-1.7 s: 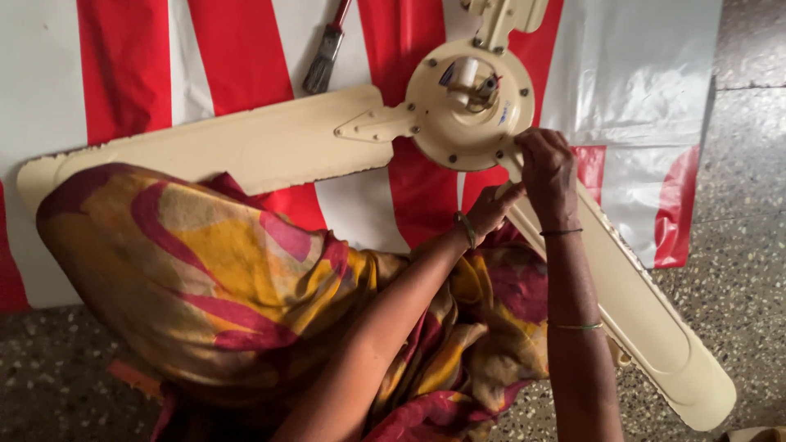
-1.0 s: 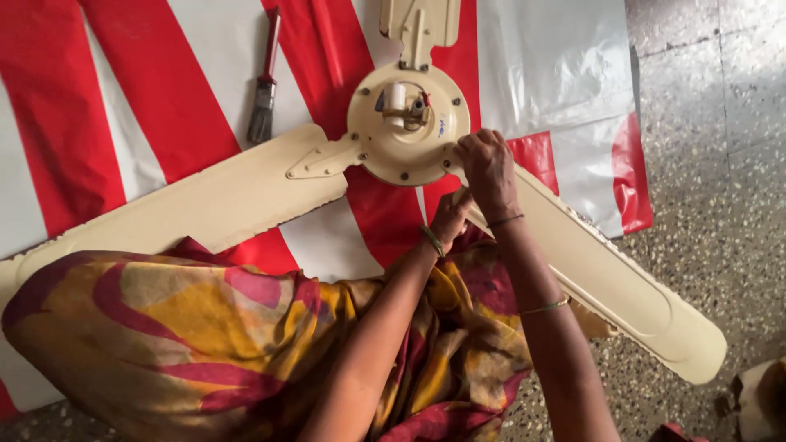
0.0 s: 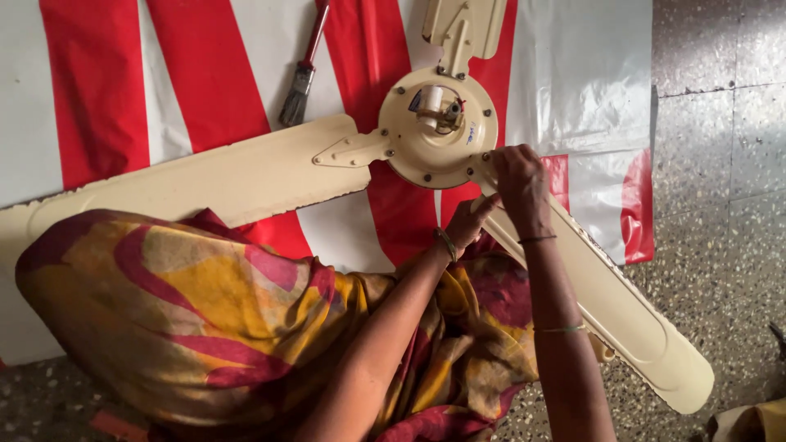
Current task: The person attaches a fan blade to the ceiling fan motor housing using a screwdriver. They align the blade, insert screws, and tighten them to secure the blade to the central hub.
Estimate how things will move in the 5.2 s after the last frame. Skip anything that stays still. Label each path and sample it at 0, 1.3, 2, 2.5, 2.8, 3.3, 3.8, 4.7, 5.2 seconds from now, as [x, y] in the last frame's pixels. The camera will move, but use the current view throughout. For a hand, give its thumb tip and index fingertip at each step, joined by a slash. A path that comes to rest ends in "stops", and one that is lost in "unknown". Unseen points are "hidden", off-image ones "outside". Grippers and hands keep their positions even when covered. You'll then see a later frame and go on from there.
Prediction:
right hand: [495, 155]/[495, 152] [488, 159]/[485, 155] [490, 157]/[487, 153] [480, 157]/[489, 159] [492, 151]/[495, 151] [480, 156]/[484, 151] [488, 155]/[486, 151] [489, 155]/[489, 156] [475, 156]/[486, 156]

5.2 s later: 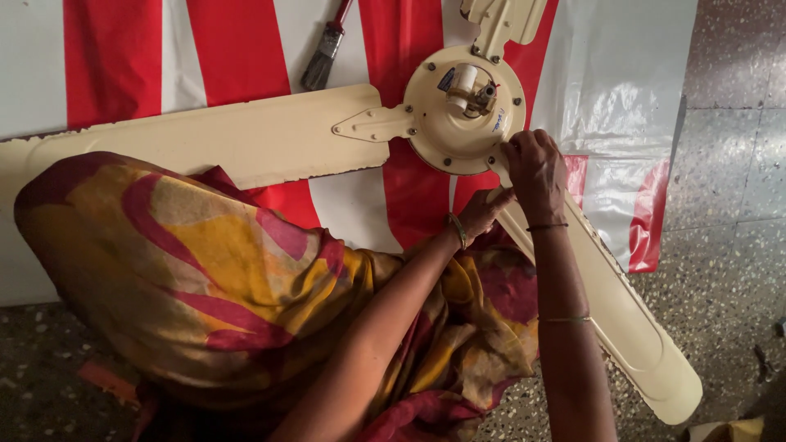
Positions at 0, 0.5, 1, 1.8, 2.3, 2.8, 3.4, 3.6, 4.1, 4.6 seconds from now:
cream fan blade: [603, 292] [604, 292] [605, 300] [606, 300] [606, 300] [615, 293] [621, 298] stops
small metal screw: [505, 146] [507, 146] [509, 146] [523, 147] stops
left hand: [517, 189]/[515, 205] [517, 188]/[519, 203] [513, 191]/[509, 206] [518, 190]/[517, 199] [518, 185]/[515, 196] [518, 182]/[514, 200] [408, 210]/[423, 191] [409, 213]/[428, 185] [413, 194]/[420, 179] [472, 201]/[476, 204]
right hand: [506, 145]/[516, 146] [512, 150]/[512, 144] [507, 143]/[518, 146] [526, 271]/[518, 246] [519, 268]/[574, 209] [529, 262]/[555, 197] stops

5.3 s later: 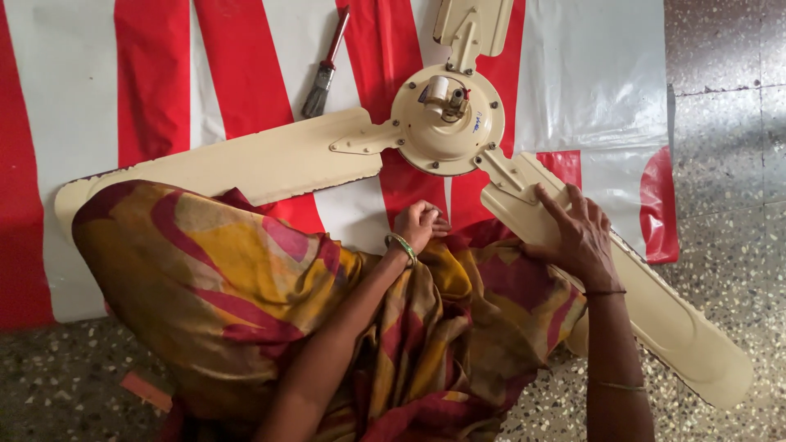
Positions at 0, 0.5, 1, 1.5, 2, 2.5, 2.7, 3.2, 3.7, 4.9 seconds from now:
small metal screw: hidden [434, 210] [424, 205] [462, 174] [478, 156] stops
left hand: [435, 210]/[440, 212] [438, 212]/[436, 207] [431, 207]/[427, 202] [461, 178]/[458, 170] [478, 161]/[478, 154] [475, 159]/[480, 155] [472, 160]/[482, 155] [476, 161]/[483, 157] stops

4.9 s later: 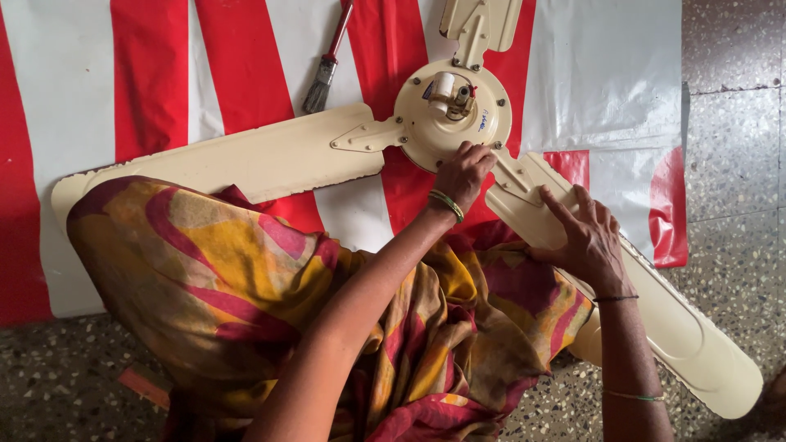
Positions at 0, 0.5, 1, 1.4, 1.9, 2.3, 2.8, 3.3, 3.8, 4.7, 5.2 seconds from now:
cream fan blade: [621, 282] [622, 278] [635, 279] [641, 291] [635, 290] [632, 293] [630, 290] [622, 282] stops
small metal screw: [485, 157] [485, 155] hidden hidden hidden hidden [529, 217] [484, 162] stops
left hand: [485, 163]/[492, 157] [485, 160]/[493, 151] [461, 192]/[469, 201] [509, 203]/[502, 222] [506, 199]/[514, 210] [503, 200]/[506, 215] [505, 198]/[506, 204] [502, 202]/[508, 200] [501, 202]/[507, 197] [502, 204]/[507, 198] [499, 213]/[507, 196]
right hand: [532, 257]/[543, 190] [532, 256]/[544, 189] [537, 257]/[549, 191] [543, 262]/[558, 196] [507, 246]/[510, 239] [496, 247]/[501, 238] [531, 222]/[532, 215] [488, 162]/[487, 157] [486, 169]/[479, 158] [480, 162]/[485, 158] [478, 162]/[492, 157]

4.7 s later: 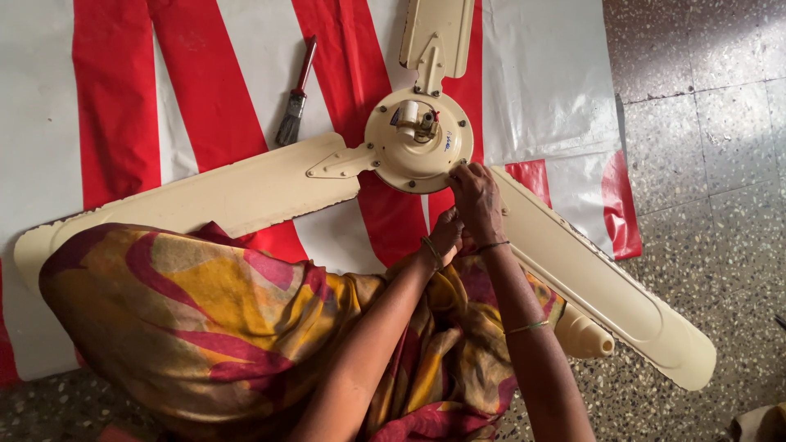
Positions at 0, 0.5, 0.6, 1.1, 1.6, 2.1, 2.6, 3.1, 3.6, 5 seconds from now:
right hand: [448, 178]/[453, 173] [447, 177]/[459, 172] [447, 177]/[455, 172] [454, 176]/[453, 170] [450, 180]/[455, 176] [454, 181]/[458, 178] [455, 186]/[465, 179] [451, 187]/[464, 186] [457, 187]/[468, 180] [469, 169]/[472, 169]

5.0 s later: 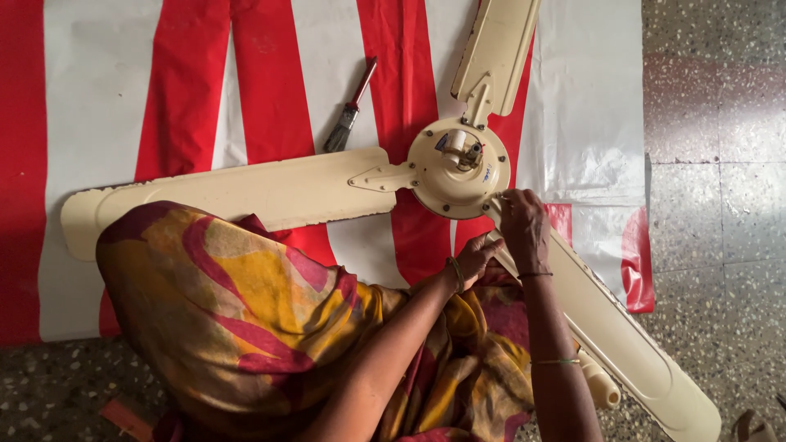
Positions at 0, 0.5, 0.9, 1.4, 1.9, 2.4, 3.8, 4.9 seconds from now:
cream fan blade: [602, 322] [603, 321] [605, 321] [605, 319] [608, 317] [623, 334] [630, 348] [622, 341]
small metal screw: [486, 206] [487, 206] [486, 202] [486, 202] [489, 204] [505, 215] stops
screwdriver: hidden hidden hidden hidden hidden hidden [601, 228] [552, 205]
left hand: [501, 240]/[507, 241] [502, 246]/[508, 237] [501, 244]/[506, 238] [499, 239]/[504, 236] [494, 246]/[498, 239] [513, 247]/[521, 250] [518, 250]/[524, 251] [515, 246]/[516, 251]
right hand: [502, 197]/[505, 197] [481, 202]/[491, 203] [493, 209]/[487, 200] [494, 196]/[499, 198] [491, 208]/[493, 202] [601, 242]/[606, 243] [594, 230]/[609, 216] [557, 203]/[561, 195]

